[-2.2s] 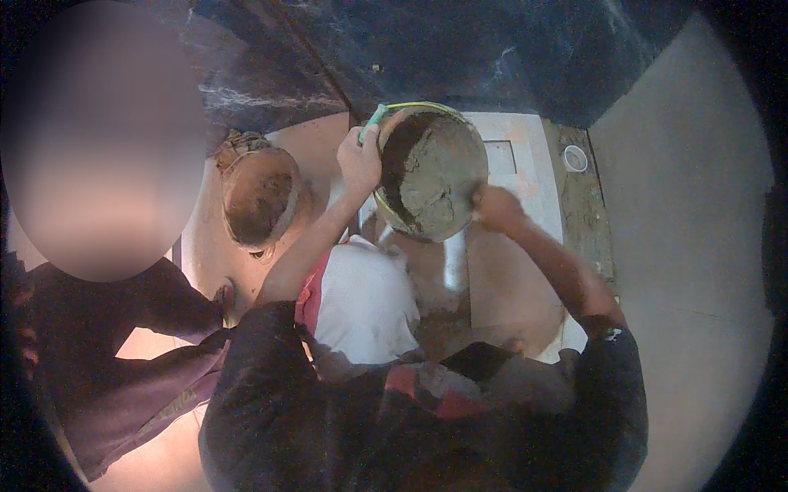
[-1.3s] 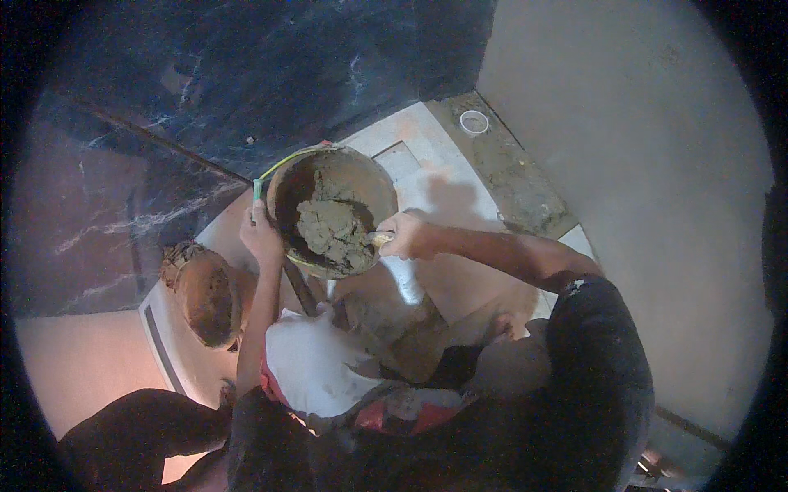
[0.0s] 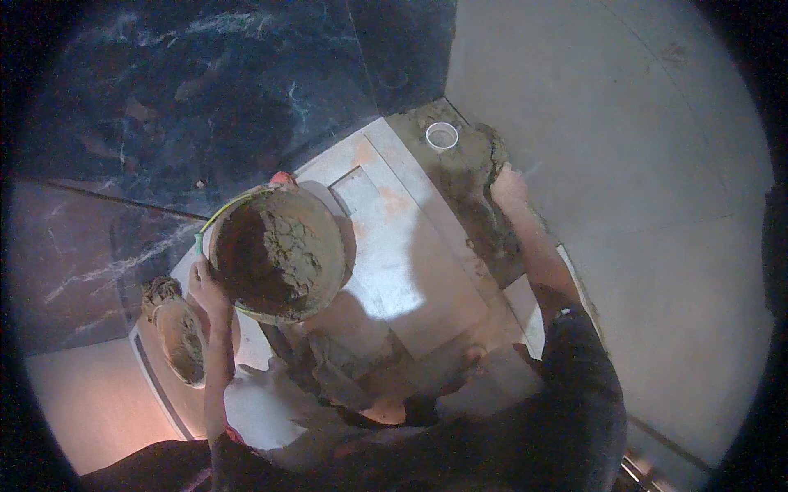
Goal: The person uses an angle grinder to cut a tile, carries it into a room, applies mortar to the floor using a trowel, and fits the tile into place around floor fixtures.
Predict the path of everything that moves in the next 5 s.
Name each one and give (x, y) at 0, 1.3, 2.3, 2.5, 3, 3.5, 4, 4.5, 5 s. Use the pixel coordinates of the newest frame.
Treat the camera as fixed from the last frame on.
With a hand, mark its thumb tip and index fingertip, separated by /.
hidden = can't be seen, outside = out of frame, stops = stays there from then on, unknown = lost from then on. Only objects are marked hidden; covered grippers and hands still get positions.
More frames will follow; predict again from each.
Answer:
mortar trowel: (490, 157) (494, 163) (530, 210) (525, 187) (320, 208) (334, 253) (309, 257) (285, 224) (275, 263)
left hand: (200, 257)/(212, 272) (196, 254)/(208, 266) (213, 258)/(208, 249) (205, 248)/(215, 256) (224, 238)/(231, 245) (222, 249)/(230, 256) (209, 252)/(220, 260) (215, 250)/(222, 255) (217, 247)/(223, 258)
right hand: (502, 179)/(508, 171) (502, 186)/(504, 177) (530, 236)/(539, 223) (531, 227)/(540, 211) (378, 224)/(371, 212) (358, 283)/(355, 274) (336, 263)/(332, 251) (316, 234)/(313, 225) (309, 261)/(302, 255)

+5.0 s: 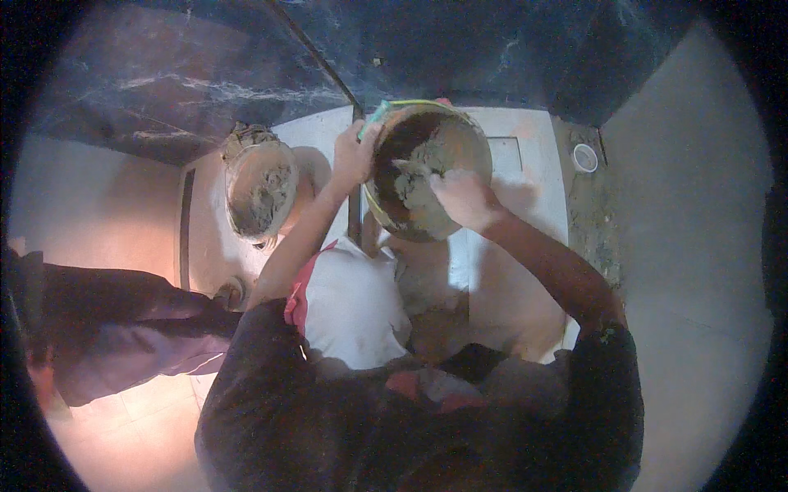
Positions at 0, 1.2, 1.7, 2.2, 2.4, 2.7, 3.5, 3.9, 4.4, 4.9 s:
mortar trowel: (416, 170) (454, 167) (430, 207) (441, 176) (460, 148) (460, 193) (445, 179) (441, 201) (470, 192) (449, 213)
right hand: (450, 188)/(444, 178) (476, 199)/(470, 184) (438, 228)/(445, 227) (481, 196)/(478, 173) (492, 190)/(495, 178) (465, 223)/(464, 215) (472, 212)/(473, 192) (452, 239)/(456, 227) (484, 206)/(491, 204) (457, 239)/(458, 234)

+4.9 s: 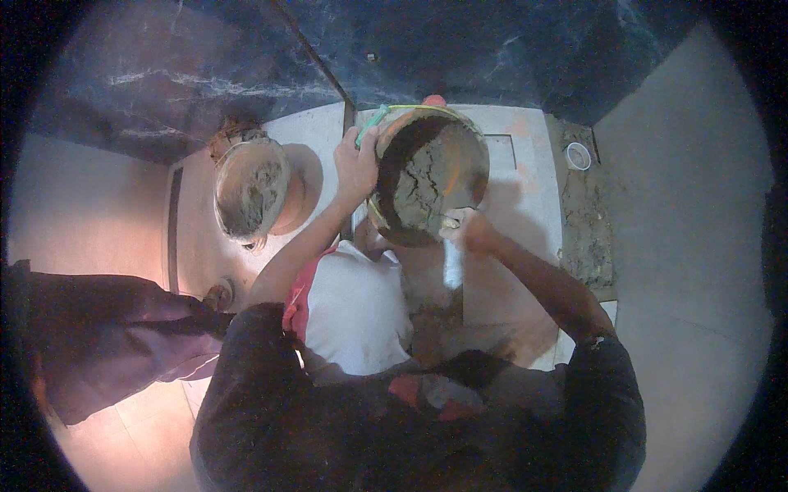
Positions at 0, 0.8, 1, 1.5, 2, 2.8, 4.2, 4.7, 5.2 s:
mortar bucket with yellow handle: (428, 175) (411, 165) (406, 163) (361, 150) (352, 151) (392, 143) stops
mortar trowel: (441, 212) (417, 182) (434, 171) (521, 186) (582, 214) (594, 150) (597, 161) (601, 166) (604, 176)
left hand: (372, 128)/(369, 140) (341, 125)/(349, 132) (333, 124)/(338, 130) (292, 128)/(292, 141) (301, 107)/(281, 99) outside outside outside outside
right hand: (449, 238)/(450, 233) (446, 218)/(449, 213) (463, 215)/(466, 211) (542, 241)/(538, 231) (587, 260)/(587, 261) (608, 165)/(606, 172) (600, 183)/(596, 189) (606, 186)/(601, 192) (597, 199)/(603, 197)

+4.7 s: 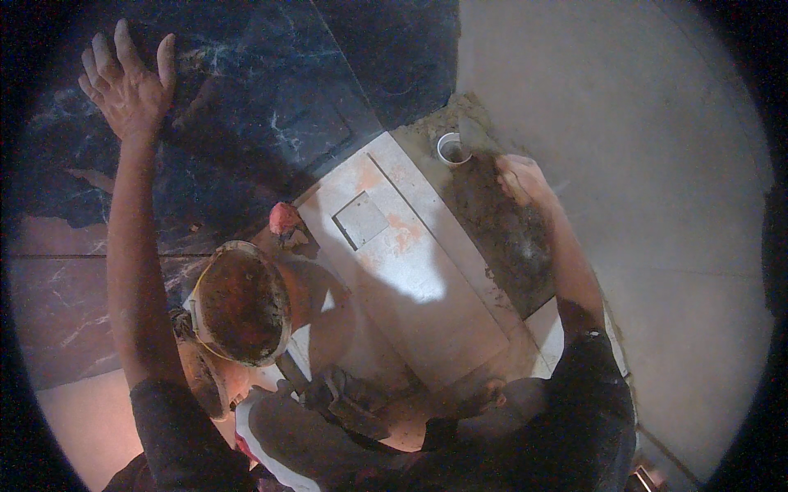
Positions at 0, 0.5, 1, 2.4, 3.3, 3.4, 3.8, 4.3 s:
mortar trowel: (483, 143) (496, 145) (493, 130) (479, 131) (483, 137) (488, 136) (486, 132) (482, 131)
right hand: (501, 161)/(500, 170) (503, 177)/(509, 168) (499, 163)/(502, 147) (487, 150)/(486, 142) (494, 159)/(496, 154) (495, 157)/(496, 153) (488, 149)/(497, 154) (487, 155)/(489, 147)

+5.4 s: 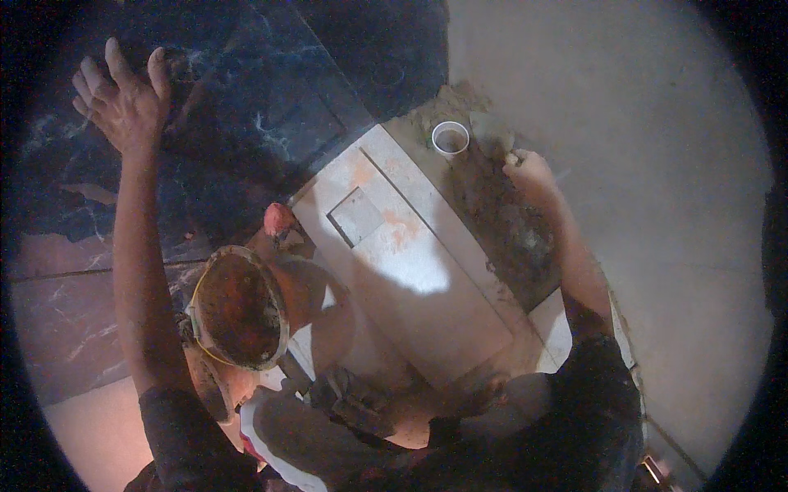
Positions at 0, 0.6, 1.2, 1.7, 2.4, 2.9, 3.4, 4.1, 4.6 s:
mortar bucket with yellow handle: (245, 306) (245, 306) (245, 306) (245, 306) (245, 306) (245, 306) (245, 306) (247, 307) (261, 302)
mortar trowel: (495, 141) (502, 167) (494, 158) (493, 178) (454, 131) (454, 114) (475, 131) (510, 197) (293, 286)
left hand: (163, 49)/(121, 36) (165, 46)/(128, 32) (161, 56)/(125, 40) (172, 42)/(133, 28) (173, 47)/(130, 33) (176, 45)/(133, 30) (177, 47)/(135, 33) (216, 267)/(202, 249) (215, 280)/(221, 280)
right hand: (512, 162)/(513, 165) (514, 188)/(522, 197) (510, 167)/(514, 182) (503, 200)/(507, 209) (464, 135)/(463, 144) (468, 152)/(468, 146) (484, 168)/(484, 164) (528, 229)/(529, 231) (359, 333)/(341, 303)

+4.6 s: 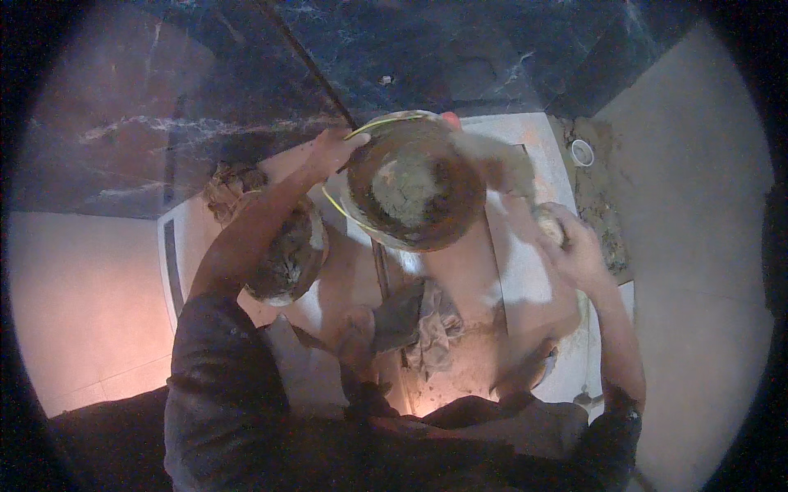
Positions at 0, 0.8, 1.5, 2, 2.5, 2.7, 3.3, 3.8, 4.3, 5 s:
mortar bucket with yellow handle: (410, 182) (448, 204) (440, 208) (445, 207) (445, 202) (446, 211) (456, 211) (457, 217) (450, 207) (447, 211)
mortar trowel: (507, 175) (473, 206) (462, 234) (458, 238) (471, 211) (473, 207) (478, 216) (478, 234) (458, 245) (474, 242)
left hand: (369, 137)/(362, 143) (443, 160)/(440, 157) (446, 166)/(445, 158) (449, 161)/(451, 155) (452, 160)/(446, 154) (454, 166)/(446, 160) (466, 171)/(462, 162) (475, 180)/(474, 172) (452, 164)/(447, 160) (456, 172)/(459, 161)
right hand: (548, 236)/(551, 206) (502, 230)/(499, 211) (471, 260)/(474, 253) (468, 257)/(467, 236) (484, 236)/(483, 212) (492, 242)/(485, 215) (491, 243)/(493, 229) (495, 249)/(502, 241) (467, 262)/(469, 247) (488, 258)/(492, 256)

